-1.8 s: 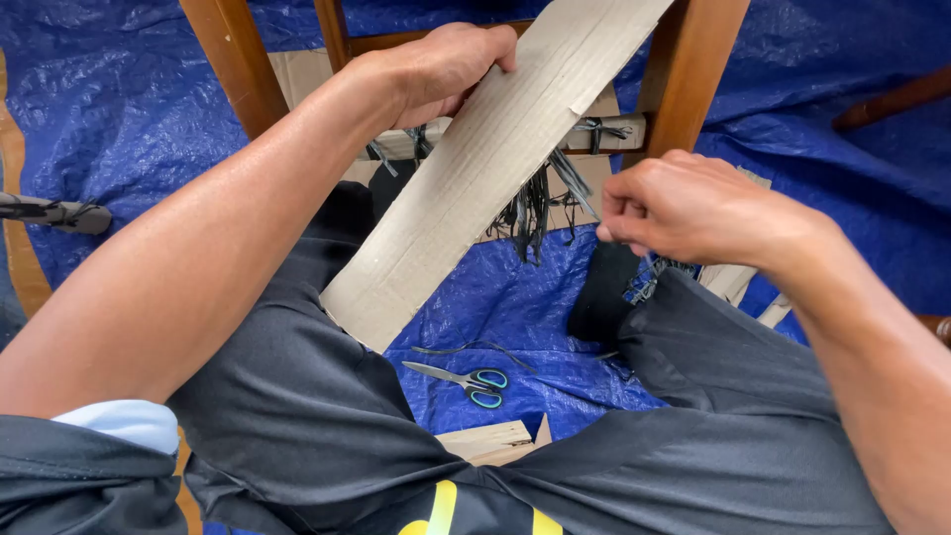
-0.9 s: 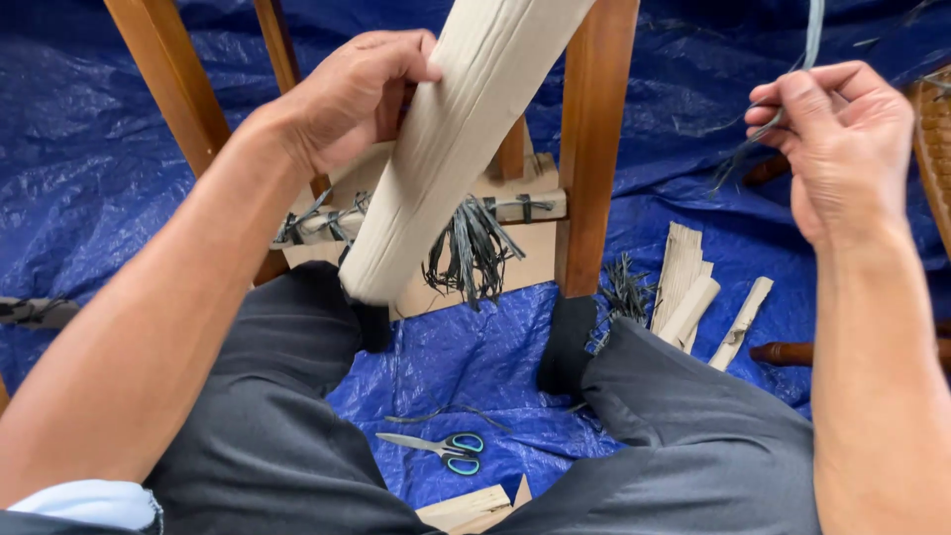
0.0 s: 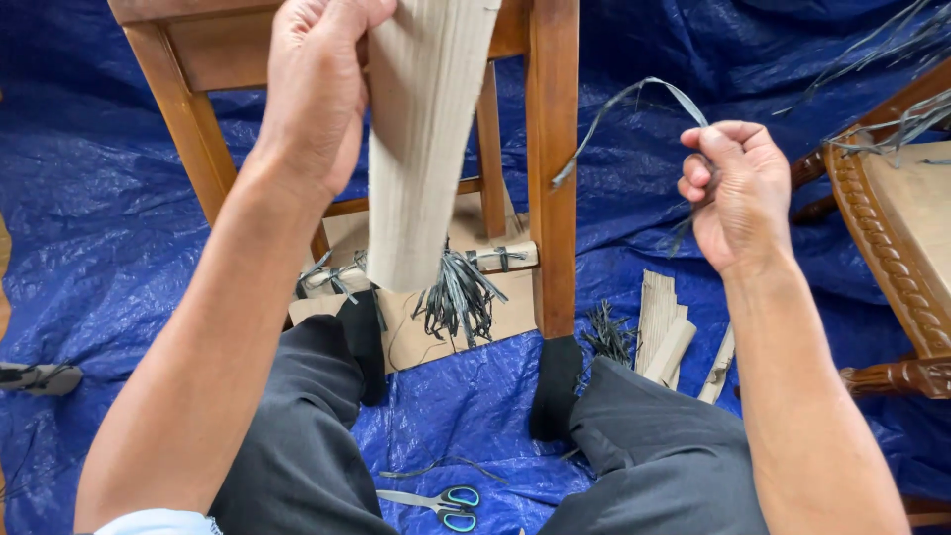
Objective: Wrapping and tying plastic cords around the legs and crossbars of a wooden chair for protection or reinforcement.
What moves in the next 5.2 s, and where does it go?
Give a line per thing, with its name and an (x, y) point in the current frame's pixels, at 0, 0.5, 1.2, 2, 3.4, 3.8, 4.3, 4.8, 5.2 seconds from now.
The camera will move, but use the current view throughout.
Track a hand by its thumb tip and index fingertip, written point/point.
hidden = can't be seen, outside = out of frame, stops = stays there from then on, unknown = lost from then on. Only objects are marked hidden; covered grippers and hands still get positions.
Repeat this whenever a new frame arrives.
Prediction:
long cardboard strip: (432, 59) (584, 119) (553, 161) stops
gray plastic cord: (692, 110) (851, 75) (589, 112) (575, 114) (534, 96) (553, 86) (535, 74) (526, 79) (544, 65)
left hand: outside/(389, 23) (567, 112)/(571, 114) (546, 151)/(532, 147) (517, 97)/(539, 106) (529, 90)/(497, 109) (542, 89)/(515, 66) (549, 73)/(537, 74) (537, 79)/(521, 74) (506, 94)/(504, 73)
right hand: (705, 130)/(719, 130) (846, 113)/(836, 99) (561, 100)/(570, 92) (540, 100)/(552, 111) (539, 92)/(568, 93) (570, 54)/(573, 56) (579, 37)/(565, 48) (548, 87)/(553, 85) (552, 77)/(561, 83)

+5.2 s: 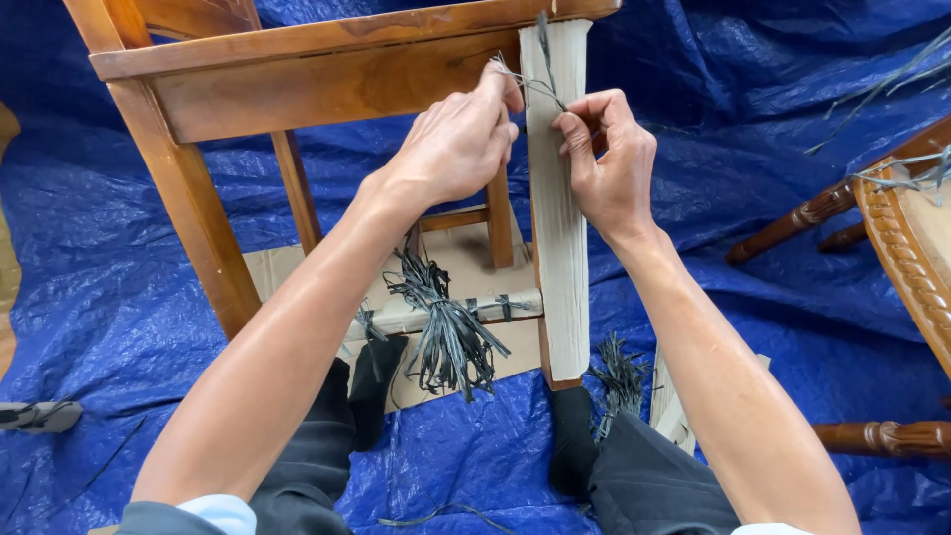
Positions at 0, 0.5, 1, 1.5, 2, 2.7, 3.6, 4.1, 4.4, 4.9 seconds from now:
gray plastic cord: (553, 97) (568, 121) (556, 132) (547, 157) (544, 129) (558, 132) (557, 105) (565, 115) (560, 119) (546, 127)
left hand: (511, 127)/(510, 105) (571, 117)/(572, 82) (521, 142)/(521, 133) (545, 117)/(536, 168) (514, 123)/(517, 133) (541, 135)/(530, 136) (548, 127)/(549, 96) (535, 134)/(544, 115) (544, 133)/(536, 125) (540, 126)/(527, 123)
right hand: (562, 110)/(571, 115) (547, 143)/(546, 138) (542, 135)/(536, 131) (548, 143)/(554, 141) (562, 137)/(569, 139) (568, 112)/(579, 125) (551, 121)/(548, 112) (553, 107)/(558, 110) (550, 111)/(561, 109) (550, 137)/(552, 117)

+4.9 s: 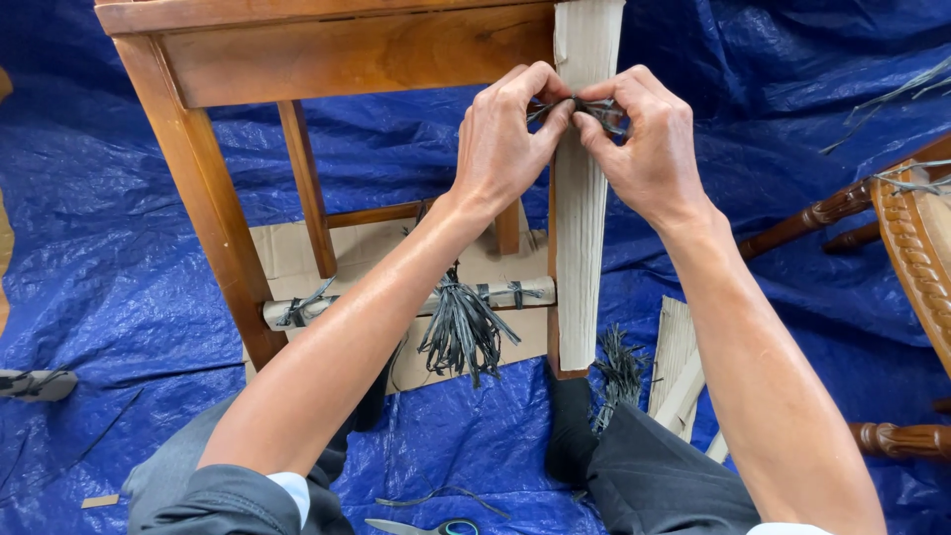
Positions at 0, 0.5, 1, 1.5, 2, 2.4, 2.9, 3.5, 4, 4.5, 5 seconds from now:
gray plastic cord: (580, 104) (568, 108) (576, 111) (572, 96) (578, 94) (584, 100) (599, 108) stops
gray plastic cord: hidden hidden hidden hidden hidden hidden hidden hidden (510, 321) (493, 345) (513, 371)
left hand: (570, 104)/(556, 99) (545, 99)/(531, 67) (583, 124)/(570, 118) (572, 114)/(565, 104) (573, 119)/(565, 114) (553, 119)/(547, 116) (463, 237)/(473, 232) (462, 293)/(474, 285) (460, 287)/(469, 280) stops
right hand: (580, 116)/(584, 94) (586, 114)/(588, 107) (595, 105)/(591, 107) (574, 98)/(583, 108) (575, 94)/(585, 97) (606, 64)/(612, 75) (578, 253)/(585, 254) (517, 329)/(528, 328) (522, 315)/(548, 313) (498, 357)/(509, 355) (542, 400)/(558, 399)

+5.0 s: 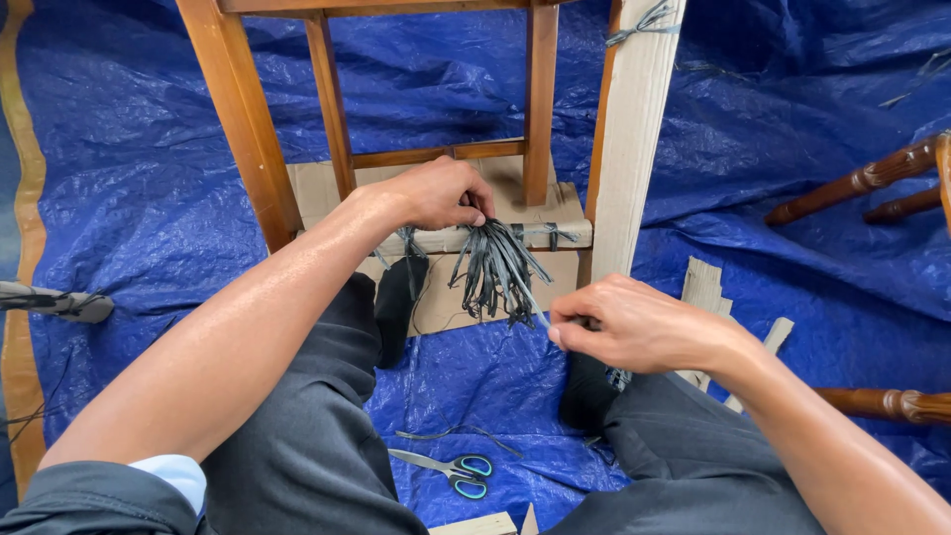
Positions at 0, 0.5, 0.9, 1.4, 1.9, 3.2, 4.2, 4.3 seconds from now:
gray plastic cord: (528, 300) (758, 131) (649, 187) (669, 73) (655, 119) (606, 81) stops
left hand: (478, 221)/(488, 216) (497, 155)/(514, 149) (652, 156)/(687, 185) (679, 93)/(687, 105) (566, 117)/(575, 57) (604, 97)/(586, 92) (609, 102)/(605, 68) (601, 97)/(607, 61)
right hand: (556, 328)/(571, 331) outside (770, 181)/(753, 211) (692, 142)/(671, 155) (644, 115)/(638, 112) (623, 83)/(618, 71) (616, 77)/(613, 87) (617, 74)/(614, 87)

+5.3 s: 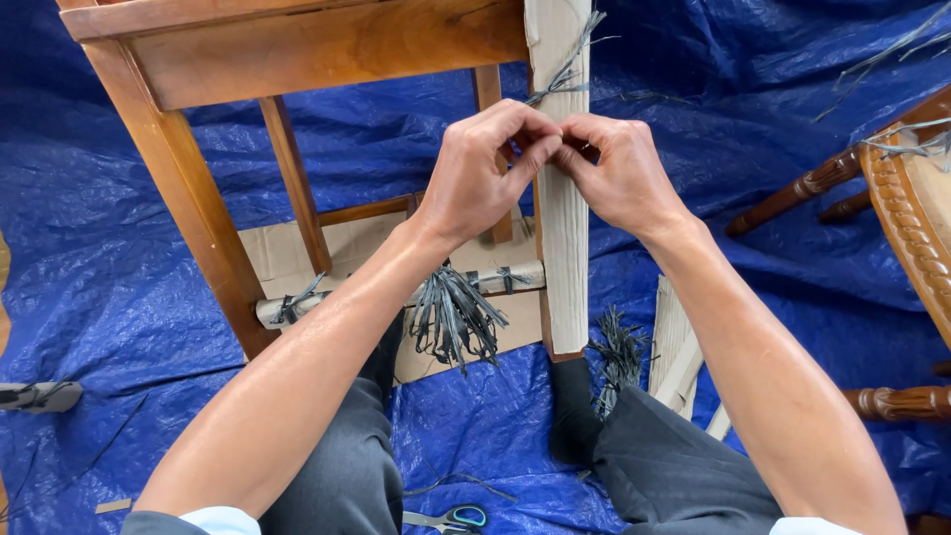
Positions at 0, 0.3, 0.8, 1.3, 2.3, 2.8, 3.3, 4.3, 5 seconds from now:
gray plastic cord: (560, 138) (546, 154) (549, 154) (546, 140) (555, 134) (551, 145) (549, 131) (547, 139) (553, 159)
left hand: (553, 144)/(549, 132) (529, 147)/(539, 132) (541, 128)/(537, 165) (526, 128)/(525, 142) (554, 132)/(540, 129) (532, 149)/(528, 138) (542, 156)/(528, 153) (530, 135)/(532, 130) (551, 154)/(548, 141)
right hand: (548, 146)/(547, 135) (549, 142)/(550, 145) (560, 150)/(557, 143) (568, 141)/(577, 141) (562, 139)/(566, 129) (566, 135)/(573, 136) (555, 128)/(562, 126) (561, 133)/(558, 134) (558, 151)/(563, 147)

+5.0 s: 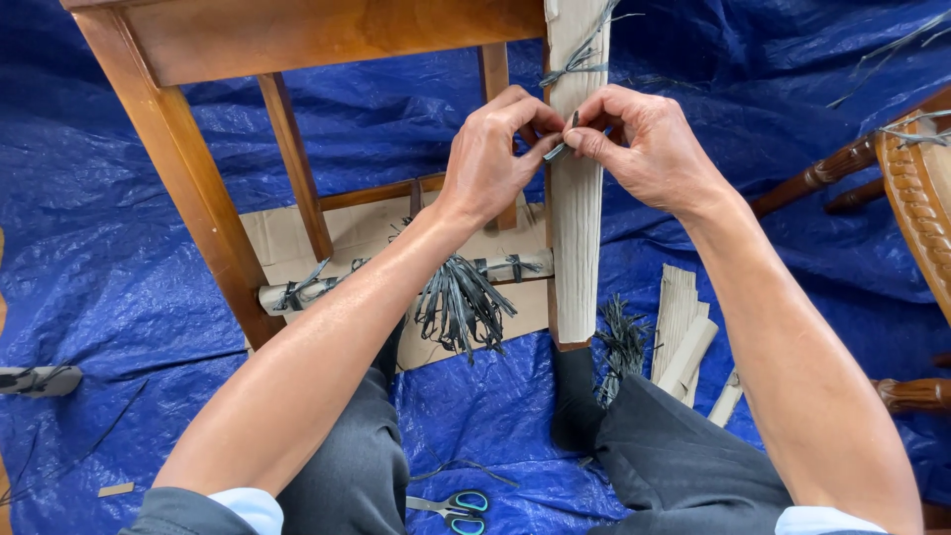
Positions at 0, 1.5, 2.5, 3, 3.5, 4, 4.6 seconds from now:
gray plastic cord: (562, 143) (574, 141) (582, 129) stops
gray plastic cord: hidden hidden hidden hidden (509, 268) (492, 290) (503, 325)
left hand: (559, 139)/(556, 125) (555, 131)/(556, 122) (507, 142)/(505, 131) (444, 234)/(462, 227) (449, 255)/(457, 249) (445, 248)/(455, 242) (446, 249)/(454, 242)
right hand: (567, 136)/(572, 132) (580, 127)/(586, 124) (617, 120)/(620, 103) (503, 300)/(536, 292) (531, 267)/(545, 278) (490, 320)/(524, 323) (495, 337)/(522, 342)

